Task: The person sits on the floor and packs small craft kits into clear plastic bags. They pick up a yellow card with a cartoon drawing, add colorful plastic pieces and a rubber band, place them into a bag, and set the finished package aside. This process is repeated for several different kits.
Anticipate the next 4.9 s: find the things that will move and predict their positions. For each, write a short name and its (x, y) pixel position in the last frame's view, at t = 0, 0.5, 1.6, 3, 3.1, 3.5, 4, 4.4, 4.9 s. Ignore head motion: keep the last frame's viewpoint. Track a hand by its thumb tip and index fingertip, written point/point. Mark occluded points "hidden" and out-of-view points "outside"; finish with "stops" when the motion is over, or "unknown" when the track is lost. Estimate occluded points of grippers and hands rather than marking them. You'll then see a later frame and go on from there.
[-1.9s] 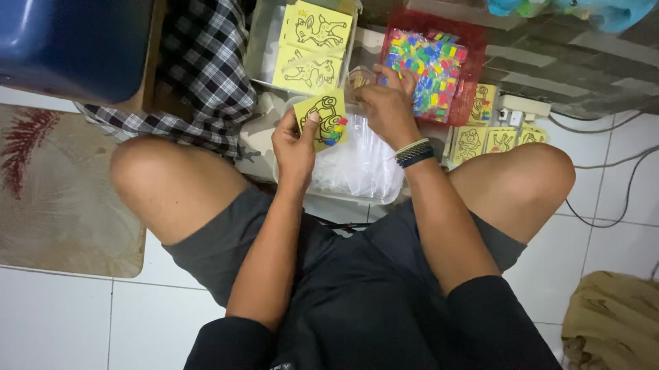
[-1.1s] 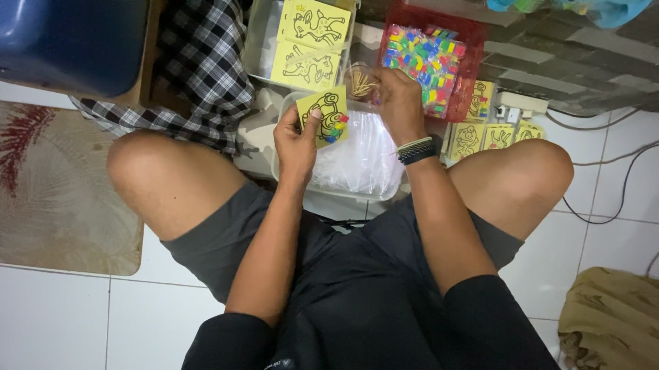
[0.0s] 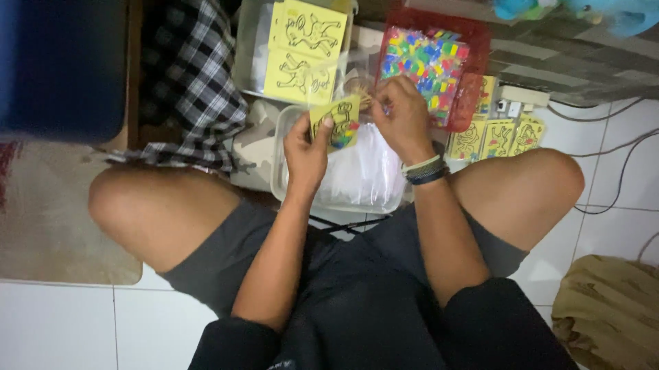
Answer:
clear bag with yellow car card and colorful pieces: (336, 122) (332, 146) (351, 164) (345, 163) (346, 162) (338, 154) (341, 151) (337, 140) (381, 135)
thin wooden stick: (368, 95) (399, 116) (356, 131) hidden hidden hidden hidden hidden hidden
left hand: (329, 121)/(328, 113) (324, 141)/(326, 129) (347, 157)/(350, 147) (343, 153)/(326, 110) (345, 152)/(349, 140) (333, 145)/(332, 128) (327, 143)/(321, 139) (319, 138)/(315, 134) (325, 137)/(330, 132)
right hand: (374, 104)/(380, 103) (407, 115)/(410, 111) (359, 139)/(361, 132) (370, 124)/(366, 133) (367, 125)/(363, 131) (358, 139)/(358, 121) (361, 133)/(363, 128) (359, 137)/(364, 121) (411, 137)/(418, 128)

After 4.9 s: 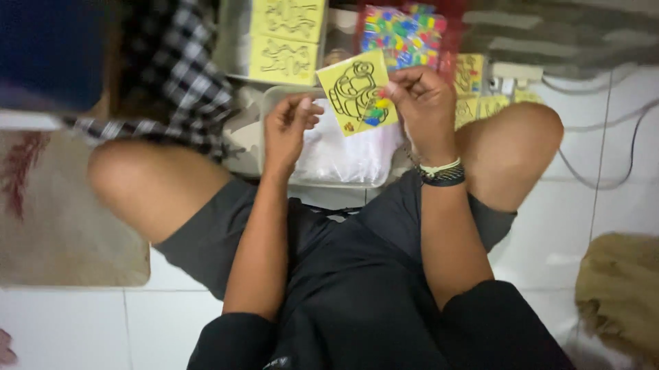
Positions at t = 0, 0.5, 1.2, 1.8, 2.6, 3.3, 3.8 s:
clear bag with yellow car card and colorful pieces: (357, 92) (631, 148) (530, 164) (525, 156) hidden hidden hidden
left hand: (307, 105)/(313, 102) (345, 136)/(347, 126) (344, 137)/(343, 128) (350, 152)/(341, 132) (341, 131)/(339, 130) (337, 111)/(335, 112) (351, 124)/(342, 103)
right hand: (387, 91)/(392, 79) outside (551, 172)/(551, 170) (532, 169)/(551, 165) (455, 51)/(444, 46) (355, 108)/(356, 106) (365, 103)/(367, 89)

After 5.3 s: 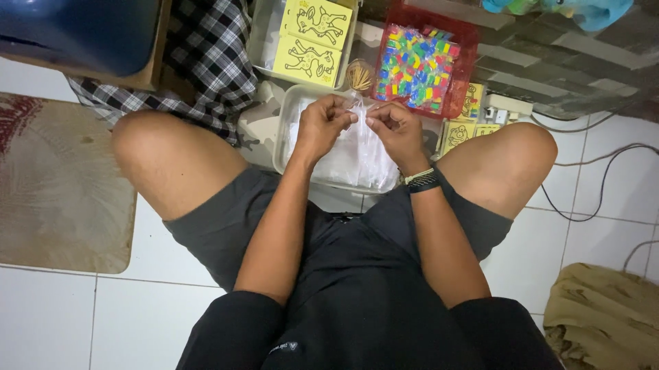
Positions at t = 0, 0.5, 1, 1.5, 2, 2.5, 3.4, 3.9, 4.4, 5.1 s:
yellow card with deer drawing: (321, 22) (321, 22) (321, 22) (302, 11) (326, 7) (428, 59) (390, 61) (394, 61) (375, 82) (355, 117)
clear plastic bag: (357, 118) (361, 116) (361, 136) (360, 139) (359, 137) (345, 111) (353, 118) (352, 119) (354, 121) (356, 110)
left hand: (352, 119)/(350, 108) (360, 124)/(359, 106) (354, 135)/(358, 130) (353, 145)/(357, 135) (352, 141)/(356, 130) (344, 108)/(346, 95) (354, 115)/(352, 99) (354, 111)/(354, 96) (355, 117)/(356, 106) (356, 112)/(350, 106)
right hand: (363, 121)/(366, 115) (370, 117)/(373, 114) (368, 59)/(364, 51) (320, 42)/(319, 17) outside (455, 65)/(466, 42) (408, 71)/(419, 36) (415, 69)/(425, 37) (401, 75)/(403, 50) (370, 108)/(368, 90)

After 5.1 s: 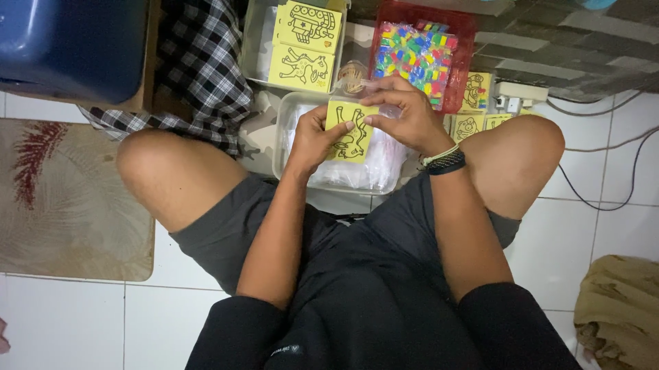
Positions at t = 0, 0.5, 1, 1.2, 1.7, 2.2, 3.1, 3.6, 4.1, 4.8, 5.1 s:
yellow card with deer drawing: (351, 131) (346, 142) (350, 142) (350, 143) (343, 137) (325, 112) (320, 109) (324, 114) (339, 121) (356, 132) (353, 130)
clear plastic bag: (351, 123) (348, 133) (351, 132) (351, 132) (344, 125) (321, 98) (314, 94) (318, 97) (341, 104) (359, 119) (357, 118)
small packet of colorful pieces: hidden hidden hidden hidden hidden hidden hidden (422, 71) (417, 58) (390, 87) (389, 85)
left hand: (352, 125)/(346, 119) (351, 129)/(349, 116) (356, 133)/(355, 116) (346, 136)/(348, 124) (338, 131)/(338, 122) (317, 110)/(313, 99) (311, 105)/(308, 97) (316, 110)/(310, 102) (332, 119)/(330, 104) (348, 131)/(350, 119) (346, 129)/(349, 112)
right hand: (364, 121)/(360, 103) (364, 131)/(363, 122) (365, 116)/(363, 113) (364, 116)/(364, 114) (361, 114)/(368, 110) (414, 63)/(411, 56) (405, 92)/(419, 63) (421, 77)/(417, 81) (422, 65)/(426, 38) (388, 88)/(384, 80) (398, 75)/(399, 65)

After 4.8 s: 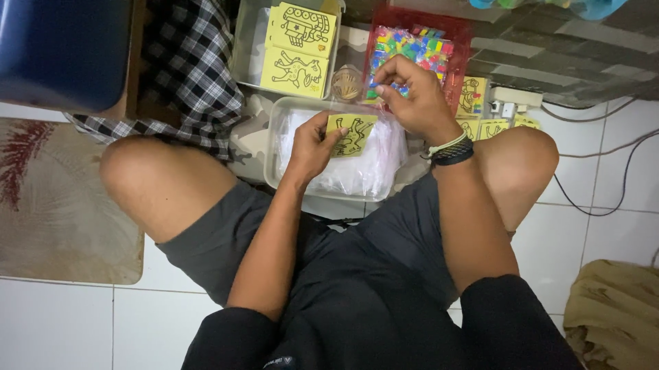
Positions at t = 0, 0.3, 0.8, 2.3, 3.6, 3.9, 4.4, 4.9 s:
yellow card with deer drawing: (350, 135) (348, 133) (350, 133) (352, 134) (296, 100) (303, 108) stops
clear plastic bag: (353, 122) (352, 121) (353, 121) (353, 123) (296, 89) (299, 94) stops
small packet of colorful pieces: (385, 90) (384, 89) (386, 93) (372, 108) (306, 86) (314, 91) stops
left hand: (342, 133)/(345, 121) (341, 131)/(344, 115) (343, 134)/(347, 105) (345, 133)/(345, 106) (290, 102)/(286, 92) (295, 104)/(291, 96) stops
right hand: (383, 92)/(379, 83) (393, 79)/(394, 69) (391, 78)/(387, 73) (375, 108)/(373, 99) (361, 96)/(354, 83) (357, 104)/(344, 97) stops

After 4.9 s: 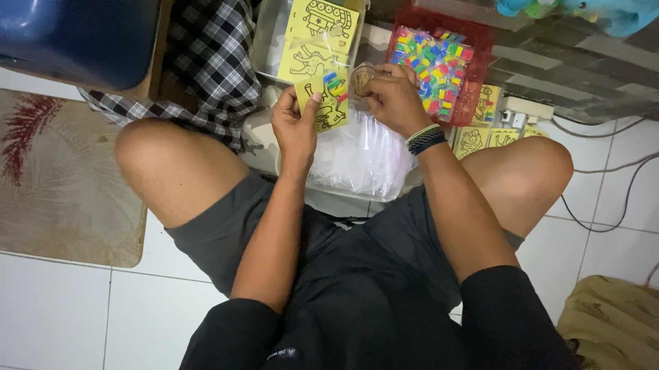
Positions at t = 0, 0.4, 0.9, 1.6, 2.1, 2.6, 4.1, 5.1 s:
yellow card with deer drawing: (322, 103) (323, 103) (322, 102) (351, 117) (358, 126) (353, 121) (329, 111) (340, 112)
clear plastic bag: (320, 88) (321, 88) (320, 88) (354, 106) (362, 116) (356, 111) (330, 102) (337, 99)
small packet of colorful pieces: (335, 86) (335, 86) (334, 85) (364, 108) (373, 118) (366, 113) (335, 94) (345, 92)
thin wooden stick: hidden hidden hidden (425, 56) (386, 101) hidden hidden hidden
left hand: (316, 97)/(312, 90) (316, 98)/(312, 91) (316, 98)/(311, 90) (344, 115)/(345, 94) (352, 124)/(356, 105) (346, 118)/(347, 101) (313, 91)/(316, 89) (327, 89)/(330, 88)
right hand: (372, 101)/(364, 96) (355, 106)/(361, 99) (368, 95)/(365, 93) (442, 44)/(451, 47) (392, 87)/(396, 90) (366, 111)/(371, 97) (380, 80)/(369, 46) (354, 99)/(347, 68)

